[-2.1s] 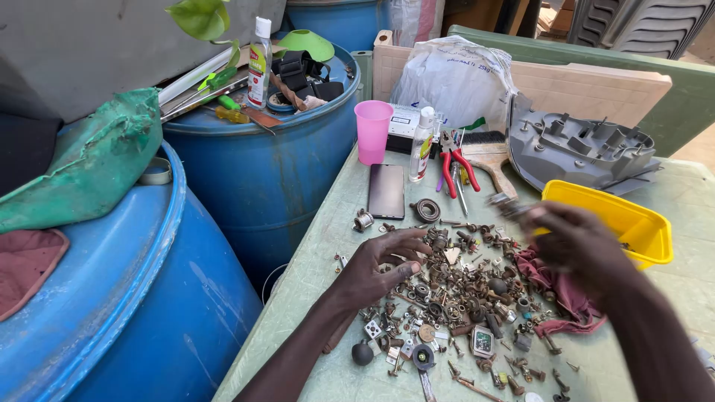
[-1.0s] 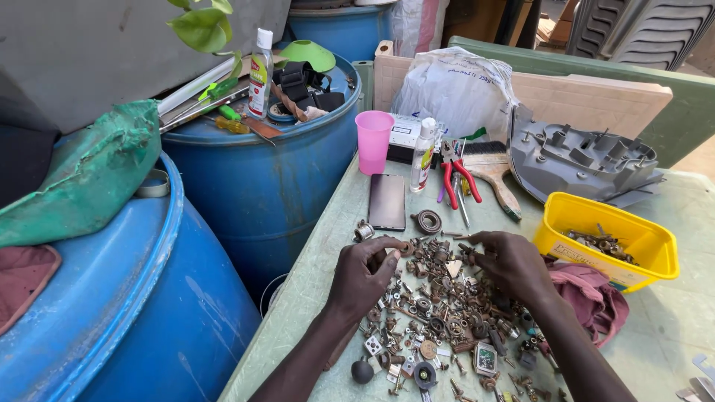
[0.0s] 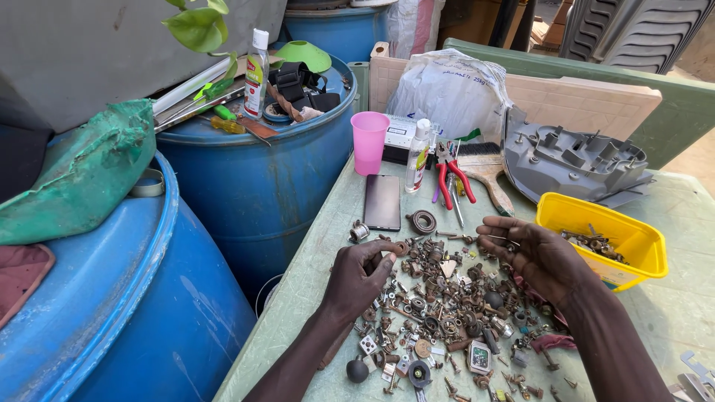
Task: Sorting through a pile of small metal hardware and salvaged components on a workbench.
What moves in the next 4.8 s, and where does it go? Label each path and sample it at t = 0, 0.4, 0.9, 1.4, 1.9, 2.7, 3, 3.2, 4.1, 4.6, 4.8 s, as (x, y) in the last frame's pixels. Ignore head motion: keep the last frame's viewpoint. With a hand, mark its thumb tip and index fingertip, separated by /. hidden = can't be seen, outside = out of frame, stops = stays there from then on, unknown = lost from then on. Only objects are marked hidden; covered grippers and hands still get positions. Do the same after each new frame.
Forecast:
left hand: (393, 257)/(404, 253) (393, 257)/(403, 253) (393, 259)/(404, 255) (394, 261)/(405, 256) (393, 261)/(406, 256) (392, 263)/(403, 258) (395, 262)/(406, 254) (394, 260)/(404, 251) (390, 263)/(404, 255) (409, 278)/(416, 271) (410, 280)/(419, 271)
right hand: (511, 237)/(488, 224) (563, 210)/(552, 196) (484, 257)/(483, 261) (499, 241)/(492, 244) (477, 248)/(469, 245) (473, 234)/(468, 232) (527, 240)/(530, 260) (515, 287)/(500, 297) (585, 338)/(583, 330) outside outside

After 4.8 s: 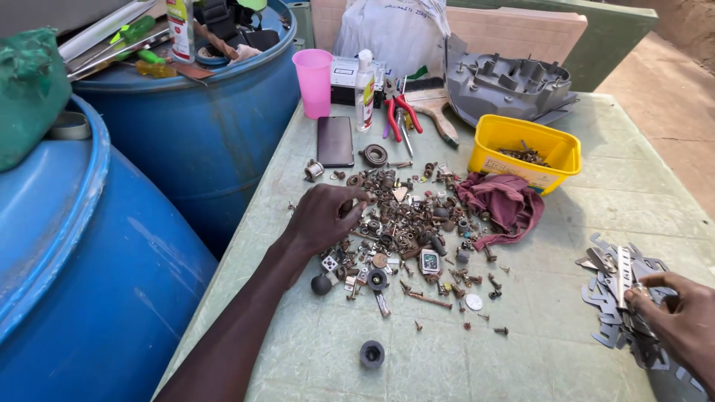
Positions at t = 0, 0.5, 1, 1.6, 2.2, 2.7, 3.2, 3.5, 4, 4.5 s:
silver coin-like disc: (474, 301) (474, 301) (474, 301) (519, 228) hidden hidden hidden hidden hidden hidden
left hand: (364, 206)/(372, 197) (363, 212)/(375, 199) (361, 216)/(373, 205) (350, 204)/(362, 195) (324, 186)/(331, 181) (312, 184)/(321, 176) (289, 223)/(309, 214) (303, 214)/(302, 216) (302, 182)/(307, 172) (307, 181)/(298, 197)
right hand: (629, 292)/(641, 278) (551, 163)/(541, 160) (480, 297)/(478, 298) (505, 241)/(510, 233) (480, 239)/(469, 219) (488, 239)/(479, 226) (493, 220)/(486, 208) (404, 237)/(391, 230) (323, 231)/(326, 227) (347, 173)/(345, 189)

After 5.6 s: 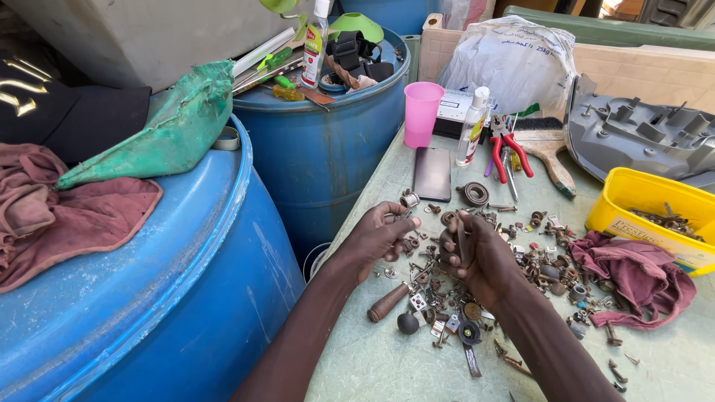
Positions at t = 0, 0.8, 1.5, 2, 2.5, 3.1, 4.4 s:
black ball knob: (408, 323) (408, 323) (408, 323) (408, 323) (408, 323) hidden (474, 294)
left hand: (417, 221)/(407, 214) (428, 215)/(428, 204) (466, 336)/(491, 320) (484, 306)/(491, 303) (437, 280)/(441, 282) (415, 324)/(424, 298) (485, 318)/(507, 295)
right hand: (452, 216)/(447, 228) outside/(709, 247) unknown

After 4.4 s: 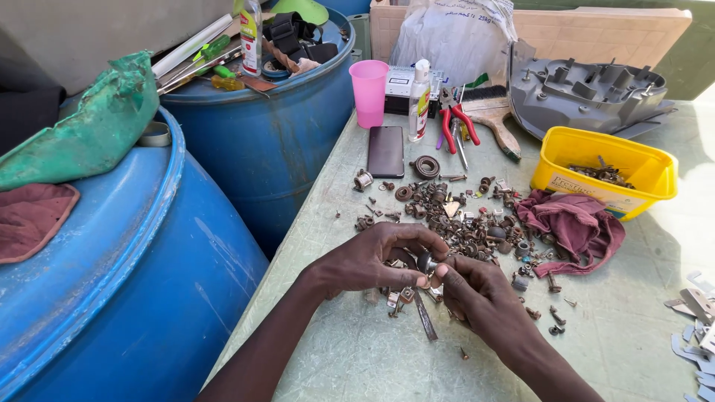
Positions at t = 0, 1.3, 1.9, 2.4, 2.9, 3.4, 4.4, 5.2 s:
black ball knob: (426, 262) (579, 191) hidden hidden hidden hidden hidden hidden
dark cylindrical metal fitting: hidden hidden hidden hidden hidden (411, 217) (413, 221) (371, 206)
left hand: (425, 282)/(446, 257) (414, 222)/(426, 209) (404, 217)/(413, 209) (401, 224)/(406, 211) (397, 226)/(403, 208) (408, 231)/(409, 199) (420, 228)/(414, 208) (381, 215)/(379, 207)
right hand: (435, 266)/(438, 292) (585, 213)/(563, 216) (665, 134)/(652, 151) (514, 175)/(509, 162) (435, 208)/(429, 192) (419, 236)/(414, 201) (414, 241)/(410, 214) (426, 188)/(410, 168)

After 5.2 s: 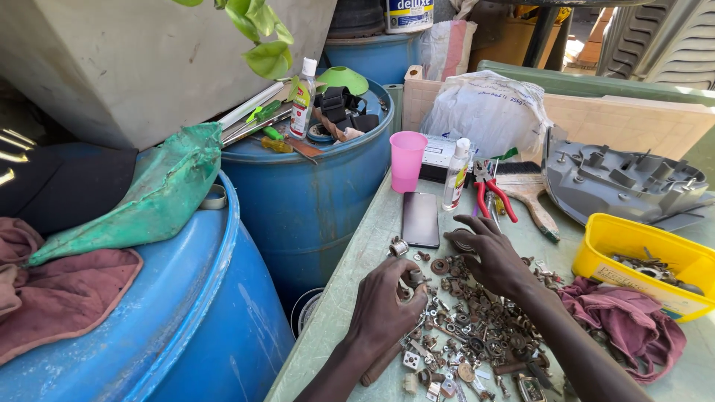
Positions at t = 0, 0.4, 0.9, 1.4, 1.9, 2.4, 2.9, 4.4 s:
round ball bearing: (463, 239) (468, 247) (470, 250) (472, 254) stops
silver cylindrical sleeve: (398, 247) (398, 247) (398, 247) (445, 226) hidden hidden hidden hidden
dark cylindrical metal fitting: (412, 278) (403, 272) (399, 277) (369, 255) hidden hidden hidden hidden
left hand: (422, 288)/(420, 279) (416, 276)/(406, 279) (405, 289)/(398, 276) (368, 256)/(373, 249) (375, 260)/(382, 257) (339, 254)/(345, 256) (339, 256)/(341, 259) (510, 322)/(526, 297)
right hand: (463, 258)/(447, 236) (473, 261)/(458, 233) (412, 251)/(405, 233) (444, 232)/(438, 222) (405, 243)/(398, 249) (379, 261)/(371, 261) (358, 261)/(365, 262) outside

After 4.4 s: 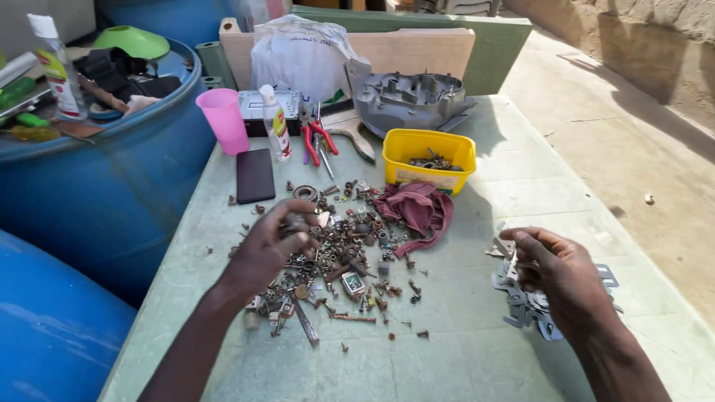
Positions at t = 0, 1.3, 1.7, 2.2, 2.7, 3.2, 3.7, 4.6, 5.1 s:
silver cylindrical sleeve: hidden (372, 272) (374, 253) (363, 228) (356, 232) (357, 233) (360, 237) (361, 235) (368, 244)
dark cylindrical metal fitting: hidden (343, 272) (332, 263) (323, 239) (333, 233) (335, 235) (335, 238) (335, 236) (339, 242)
left hand: (303, 234)/(315, 210) (351, 277)/(346, 242) (344, 275)/(331, 247) (333, 242)/(339, 230) (335, 241)/(343, 223) (340, 243)/(332, 234) (341, 244)/(335, 236) (340, 242)/(334, 237) (345, 250)/(344, 235)
right hand: (518, 235)/(503, 235) (350, 279)/(348, 254) (370, 261)/(372, 241) (375, 230)/(361, 215) (360, 245)/(357, 225) (362, 245)/(357, 222) (366, 244)/(358, 231) (367, 244)/(360, 229) (377, 230)/(374, 267)

